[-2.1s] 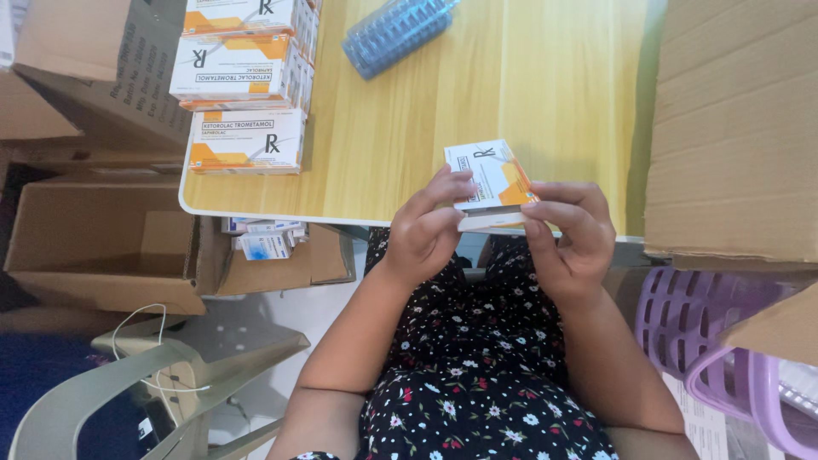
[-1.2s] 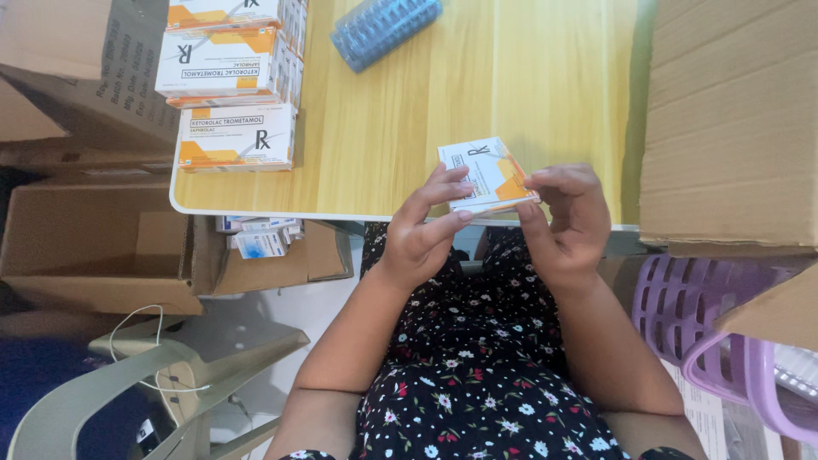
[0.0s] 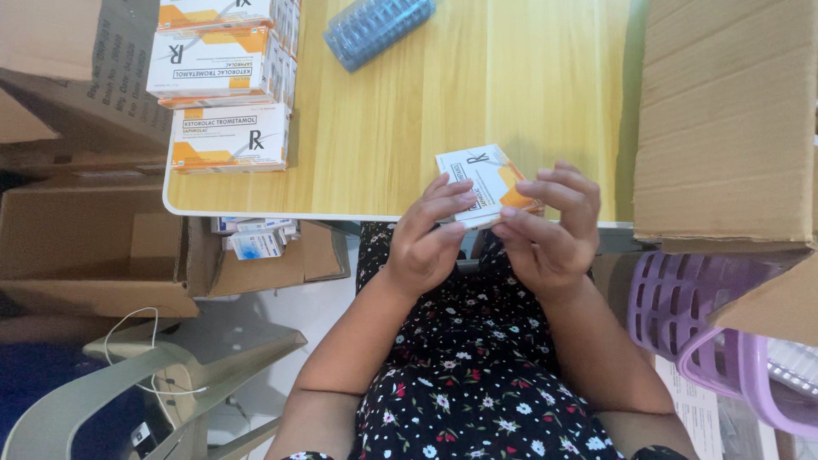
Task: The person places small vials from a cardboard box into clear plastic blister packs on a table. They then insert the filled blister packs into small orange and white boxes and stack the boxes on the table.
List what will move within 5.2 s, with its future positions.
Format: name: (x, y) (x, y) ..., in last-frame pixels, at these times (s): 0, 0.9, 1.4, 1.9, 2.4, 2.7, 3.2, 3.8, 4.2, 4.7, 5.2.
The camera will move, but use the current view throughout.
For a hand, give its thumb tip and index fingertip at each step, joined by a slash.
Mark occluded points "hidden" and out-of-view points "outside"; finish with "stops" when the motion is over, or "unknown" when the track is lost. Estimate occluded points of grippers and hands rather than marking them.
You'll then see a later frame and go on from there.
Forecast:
left hand: (475, 225)/(463, 225) (475, 259)/(504, 185) (501, 230)/(529, 140) (517, 222)/(497, 140) (524, 216)/(474, 163) (526, 206)/(471, 159) (528, 202)/(474, 160) (531, 210)/(465, 158) (529, 206)/(465, 155) (530, 211)/(465, 163) (529, 214)/(467, 169)
right hand: (491, 222)/(511, 212) (516, 220)/(526, 222) (553, 203)/(571, 169) (541, 205)/(547, 171) (515, 187)/(525, 171) (511, 182)/(524, 185) (502, 174)/(519, 183) (516, 209)/(518, 195) (523, 196)/(527, 181) (523, 207)/(532, 202) (514, 213)/(530, 211)

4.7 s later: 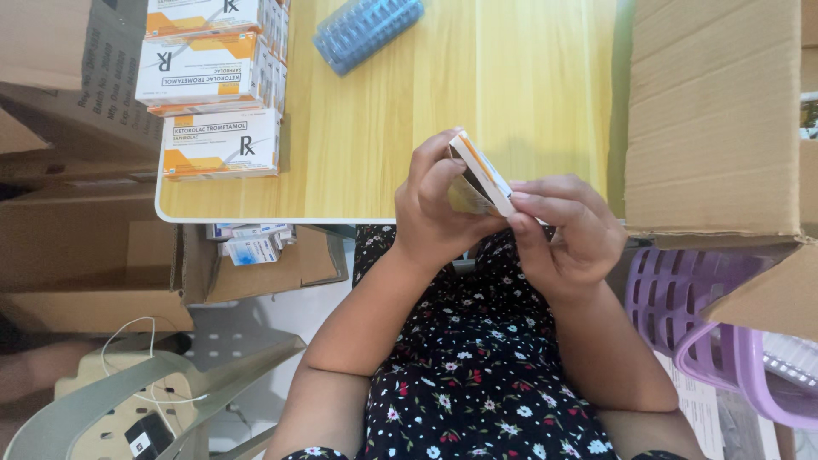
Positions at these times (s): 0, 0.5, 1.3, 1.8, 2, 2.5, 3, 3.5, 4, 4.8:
orange and white medicine box: (479, 176) (481, 179) (490, 182) (489, 178) (484, 177) (416, 234) (178, 164) (200, 142) (203, 157) (233, 186)
stack of orange and white medicine boxes: (221, 144) (221, 144) (221, 144) (221, 144) (221, 144) (221, 144) (221, 144) (221, 144) (211, 167) (223, 162)
left hand: (523, 207)/(457, 161) (522, 210)/(459, 167) (525, 214)/(471, 164) (523, 199)/(479, 144) (517, 213)/(485, 132) (405, 241)/(363, 164) (164, 173)/(107, 202) (145, 155)/(108, 174) (160, 168)/(163, 156) (220, 210)/(133, 172)
right hand: (516, 202)/(524, 197) (507, 209)/(523, 206) (510, 212)/(523, 209) (498, 194)/(514, 200) (508, 175)/(520, 169) (426, 164)/(438, 143) (371, 203)/(367, 183) (325, 180)/(321, 135) (221, 169)/(248, 130) (281, 176)/(272, 100)

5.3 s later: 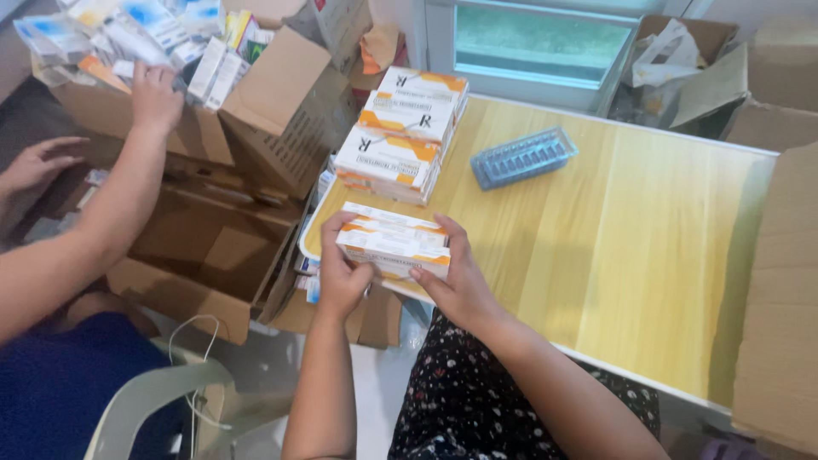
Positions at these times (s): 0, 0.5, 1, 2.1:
orange and white medicine box: (394, 256) (398, 41) (423, 71) (411, 84)
stack of orange and white medicine boxes: (394, 235) (398, 51) (421, 83) (410, 93)
left hand: (372, 261)/(349, 207) (366, 45)/(353, 9) (401, 57)/(393, 63) (375, 62)/(387, 67)
right hand: (418, 266)/(443, 213) (424, 34)/(444, 29) (446, 53)/(458, 61) (464, 66)/(470, 49)

